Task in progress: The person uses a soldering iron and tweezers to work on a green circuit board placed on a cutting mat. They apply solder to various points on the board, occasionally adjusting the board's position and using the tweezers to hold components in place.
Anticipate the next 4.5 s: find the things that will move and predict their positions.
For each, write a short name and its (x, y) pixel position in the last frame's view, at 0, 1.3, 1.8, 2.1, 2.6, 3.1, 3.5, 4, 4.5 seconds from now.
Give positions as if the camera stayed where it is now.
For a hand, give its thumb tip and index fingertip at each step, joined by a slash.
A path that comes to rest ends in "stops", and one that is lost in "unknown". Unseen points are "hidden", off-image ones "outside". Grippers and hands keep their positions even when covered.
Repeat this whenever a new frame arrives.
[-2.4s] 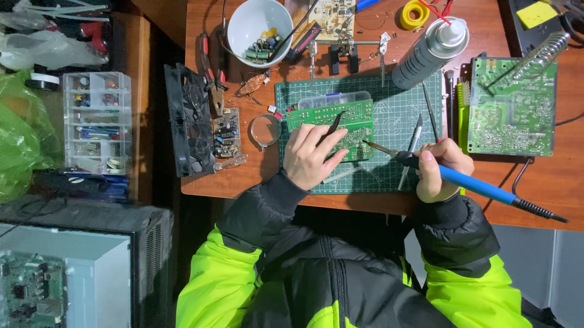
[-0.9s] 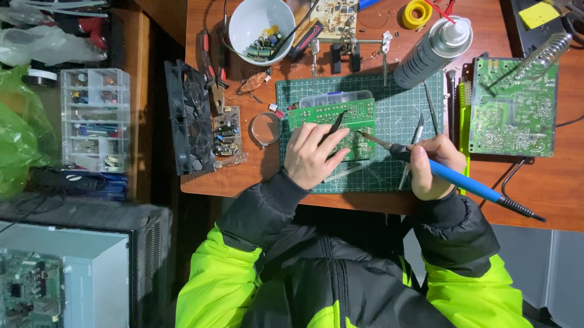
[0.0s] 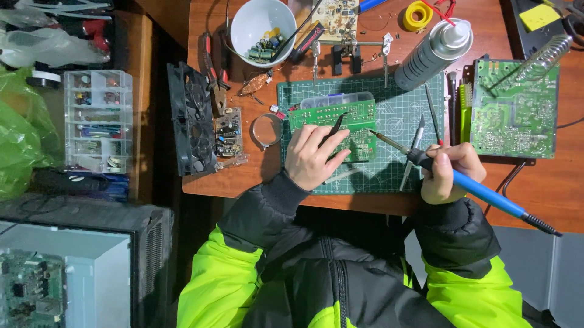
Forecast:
blue soldering iron: (465, 182) (476, 192) (472, 191) (470, 191) (474, 192) (464, 186) (462, 184) (459, 183) (454, 183)
black tweezers: (334, 129) (351, 158) (365, 163) (367, 164) (358, 159) (348, 153) (340, 148) (338, 147) (336, 146)
left hand: (348, 146)/(346, 131) (359, 158)/(361, 146) (372, 167)/(374, 162) (368, 168)/(376, 164) (364, 165)/(370, 157) (340, 159)/(341, 149) stops
right hand: (445, 155)/(437, 159) (466, 165)/(457, 166) (459, 166)/(447, 164) (455, 162)/(443, 163) (466, 165)/(452, 164) (442, 156)/(432, 160) (430, 154)/(426, 166) (423, 156)/(418, 165) (417, 151)/(414, 164)

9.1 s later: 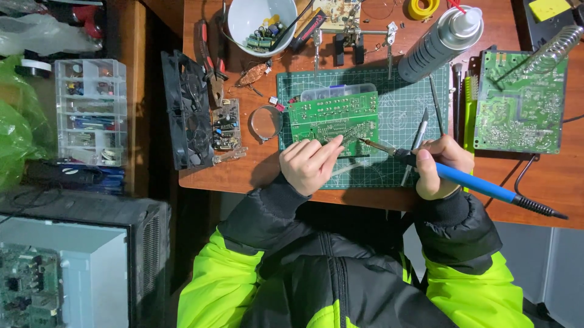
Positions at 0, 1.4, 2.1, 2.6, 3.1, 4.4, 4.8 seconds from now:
black tweezers: (338, 140) (326, 133) (320, 129) stops
left hand: (339, 148)/(343, 138) (324, 145)/(341, 133) (347, 151)/(339, 125) (347, 152)/(338, 125) (347, 153)/(339, 127) stops

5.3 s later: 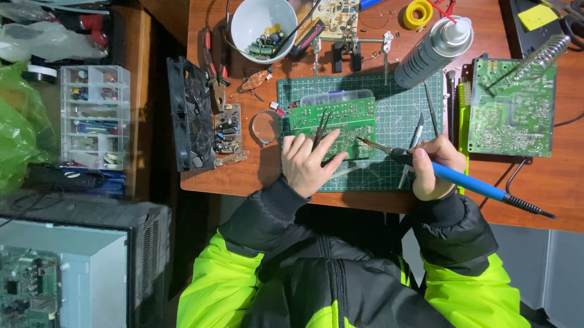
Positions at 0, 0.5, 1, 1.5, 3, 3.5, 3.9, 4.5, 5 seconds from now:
blue soldering iron: (454, 177) (467, 188) (477, 192) stops
black tweezers: (319, 132) (328, 151) (353, 168) (352, 173) (361, 169) (368, 165) (375, 159) (368, 161) (374, 159)
left hand: (344, 154)/(336, 134) (334, 155)/(346, 149) (349, 172)/(354, 161) (345, 175)/(347, 170) (357, 173)/(354, 172) (367, 169)/(363, 168) (359, 168)/(370, 161) (363, 165)/(361, 166) (360, 167)/(364, 168)
right hand: (421, 147)/(415, 156) (453, 164)/(446, 168) (463, 169)/(453, 168) (463, 171)/(451, 170) (474, 173)/(452, 167) (472, 172)/(449, 166) (469, 171)/(447, 167) stops

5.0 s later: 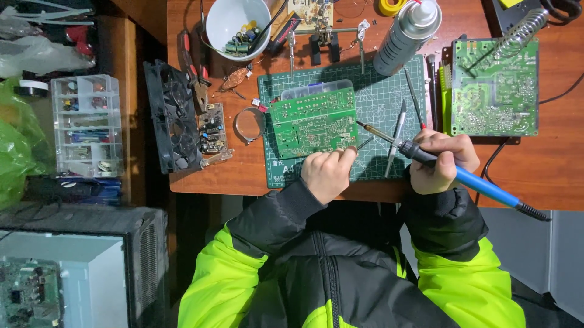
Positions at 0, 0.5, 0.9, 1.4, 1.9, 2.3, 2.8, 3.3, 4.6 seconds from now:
blue soldering iron: (460, 174) (458, 174) (458, 173) (454, 171) (449, 166) (450, 164) (447, 160) stops
black tweezers: (358, 149) (348, 162) (330, 162) (311, 148) (306, 165) (309, 164) (309, 168) (305, 149) (305, 140)
left hand: (345, 158)/(348, 158) (340, 171)/(337, 175) (328, 166)/(324, 165) (319, 160)/(305, 139) (320, 156)/(294, 161) (322, 150)/(299, 159) (328, 160)/(297, 166) (309, 153)/(302, 157) (309, 146)/(300, 150)
right hand: (447, 152)/(427, 150) (445, 151)/(425, 149) (444, 152)/(425, 151) (436, 144)/(423, 147) (427, 137)/(415, 141) (421, 133)/(410, 139) (412, 130)/(403, 138) stops

